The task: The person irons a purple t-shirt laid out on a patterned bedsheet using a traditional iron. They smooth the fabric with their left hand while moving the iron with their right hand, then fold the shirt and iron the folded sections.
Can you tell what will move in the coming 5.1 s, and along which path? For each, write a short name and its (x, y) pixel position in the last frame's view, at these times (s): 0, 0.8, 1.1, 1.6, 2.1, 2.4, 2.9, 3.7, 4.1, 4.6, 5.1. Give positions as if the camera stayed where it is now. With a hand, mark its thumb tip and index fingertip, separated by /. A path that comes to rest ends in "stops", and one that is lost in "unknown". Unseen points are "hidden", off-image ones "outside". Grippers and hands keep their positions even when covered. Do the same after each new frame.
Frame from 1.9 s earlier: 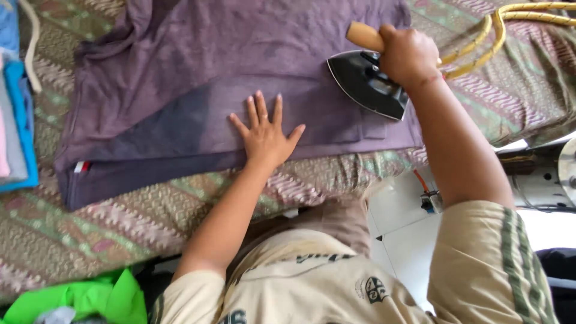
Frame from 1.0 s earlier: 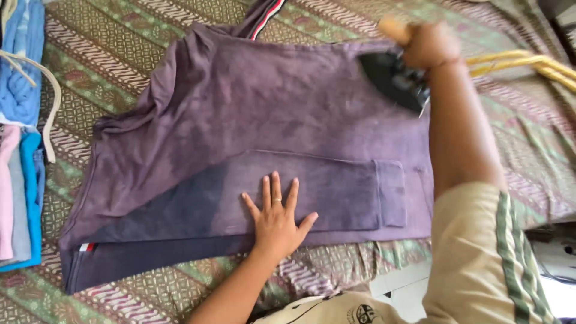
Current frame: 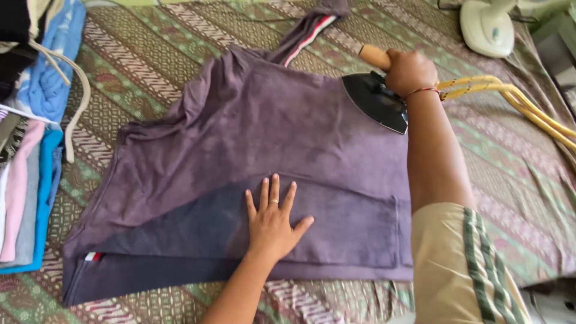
black iron with wooden handle: (378, 92) (358, 191) (343, 170) (325, 82) (332, 180) (394, 191) (402, 131) (425, 184) (452, 185) (447, 150) (449, 190)
left hand: (310, 221)/(293, 185) (314, 249)/(272, 201) (305, 242)/(275, 199) (298, 229)/(272, 189) (286, 217)/(249, 185) (291, 231)/(263, 195) (320, 238)/(307, 204) (301, 229)/(295, 203) (314, 228)/(297, 192) (332, 213)/(313, 180) (333, 214)/(315, 180)
right hand: (390, 76)/(391, 61) (369, 180)/(361, 161) (348, 148)/(349, 139) (341, 51)/(341, 49) (343, 167)/(334, 156) (413, 181)/(407, 169) (422, 109)/(418, 103) (444, 169)/(438, 160) (480, 175)/(475, 162) (471, 133)/(473, 123) (475, 180)/(472, 172)

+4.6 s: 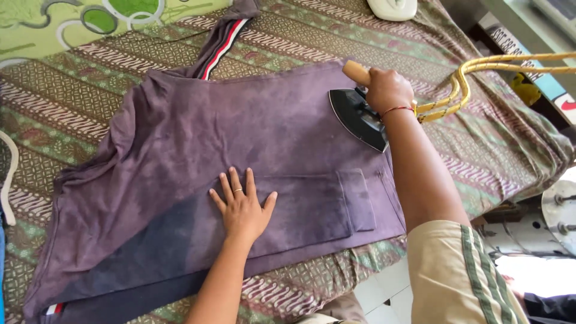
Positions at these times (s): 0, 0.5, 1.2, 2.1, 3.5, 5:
black iron with wooden handle: (360, 110) (365, 144) (363, 146) (368, 136) (342, 137) (222, 161)
purple long-sleeved t-shirt: (220, 180) (220, 180) (220, 180) (228, 179) (219, 196) (200, 189)
left hand: (273, 197)/(248, 172) (274, 197)/(249, 172) (273, 156)/(268, 148) (344, 75)/(338, 71) (246, 246)/(212, 221) (69, 198)/(34, 180)
right hand: (373, 89)/(373, 80) (380, 129)/(378, 123) (368, 136)/(369, 121) (373, 134)/(367, 129) (352, 117)/(348, 106) (226, 140)/(216, 134)

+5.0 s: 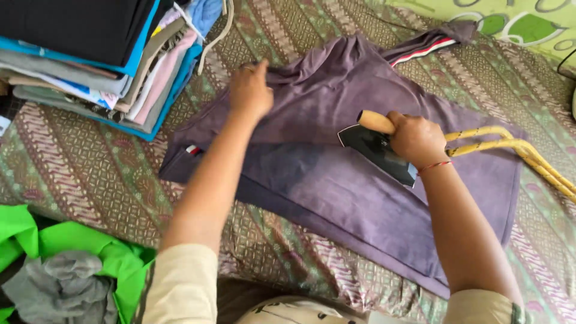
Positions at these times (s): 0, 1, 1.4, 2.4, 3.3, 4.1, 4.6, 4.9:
black iron with wooden handle: (380, 147) (344, 92) (326, 96) (322, 92) (316, 82) (272, 68) (346, 127) (318, 139)
purple long-sleeved t-shirt: (347, 153) (334, 145) (329, 153) (334, 152) (332, 156) (320, 152) (341, 156) (332, 171)
left hand: (269, 90)/(265, 63) (286, 29)/(283, 28) (261, 31)/(252, 37) (275, 56)/(273, 57) (260, 54)/(244, 49) (215, 72)/(213, 68) (194, 135)/(169, 142) (186, 178)/(169, 166)
right hand: (401, 133)/(394, 124) (358, 75)/(358, 66) (342, 77)/(342, 72) (338, 75)/(337, 68) (332, 59)/(334, 57) (277, 31)/(278, 27) (364, 109)/(361, 99) (334, 125)/(332, 115)

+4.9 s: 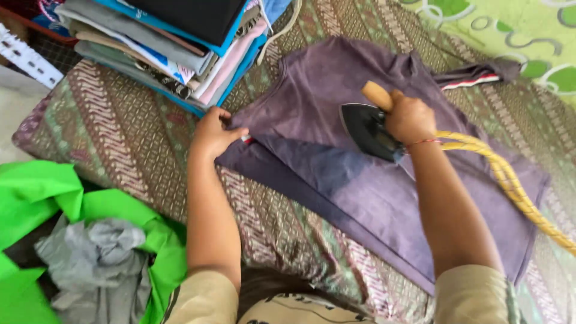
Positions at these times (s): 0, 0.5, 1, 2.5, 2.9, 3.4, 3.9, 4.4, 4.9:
black iron with wooden handle: (373, 124) (313, 61) (337, 132) (527, 248) (530, 237) (523, 160) (507, 181) (497, 180) (496, 155)
purple long-sleeved t-shirt: (378, 157) (377, 152) (373, 157) (383, 156) (383, 156) (383, 156) (383, 156) (383, 156) (358, 165)
left hand: (244, 134)/(228, 119) (233, 136)/(224, 117) (229, 136)/(222, 118) (414, 228)/(405, 186) (429, 218)/(418, 188) (441, 210)/(438, 185) (437, 198)/(434, 177) (438, 109)/(436, 103) (424, 84)/(420, 70)
right hand: (395, 113)/(393, 103) (329, 29)/(327, 25) (350, 122)/(350, 115) (562, 248)/(562, 239) (561, 236)/(560, 228) (550, 148)/(551, 140) (535, 173)/(531, 167) (524, 173)/(519, 165) (517, 144)/(517, 142)

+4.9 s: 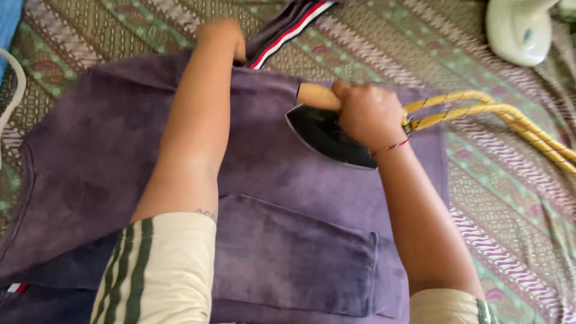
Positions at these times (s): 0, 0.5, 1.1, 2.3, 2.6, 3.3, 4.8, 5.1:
black iron with wooden handle: (332, 128) (327, 112) (315, 100) (327, 193) (433, 227) (465, 114) (403, 84) (396, 119)
purple long-sleeved t-shirt: (236, 184) (242, 185) (234, 175) (259, 179) stops
left hand: (237, 63)/(226, 46) (245, 64)/(248, 42) (229, 59)/(229, 51) (281, 229)/(261, 204) (304, 233)/(286, 200) (308, 225)/(288, 189) (292, 216)/(272, 179) (294, 215)/(269, 177)
right hand: (347, 104)/(348, 99) (348, 87)/(342, 77) (332, 73)/(328, 65) (342, 173)/(333, 166) (463, 227)/(462, 211) (500, 93)/(509, 87) (423, 63)/(436, 53) (418, 102)/(420, 87)

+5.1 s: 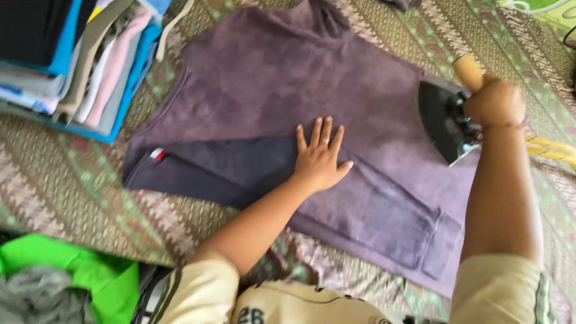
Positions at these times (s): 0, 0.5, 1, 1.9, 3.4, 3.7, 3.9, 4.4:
black iron with wooden handle: (451, 114) (349, 124) (263, 47) (329, 131) hidden (484, 145) (485, 188) (450, 209)
left hand: (349, 164)/(338, 127) (215, 115)/(194, 97) (221, 115)/(197, 88) (213, 111)/(190, 89) (401, 233)/(407, 197) (397, 231)/(400, 197) (390, 234)/(392, 199) (282, 204)/(270, 170)
right hand: (477, 102)/(481, 91) (367, 107)/(367, 99) (278, 5)/(283, 9) (339, 119)/(338, 111) unknown

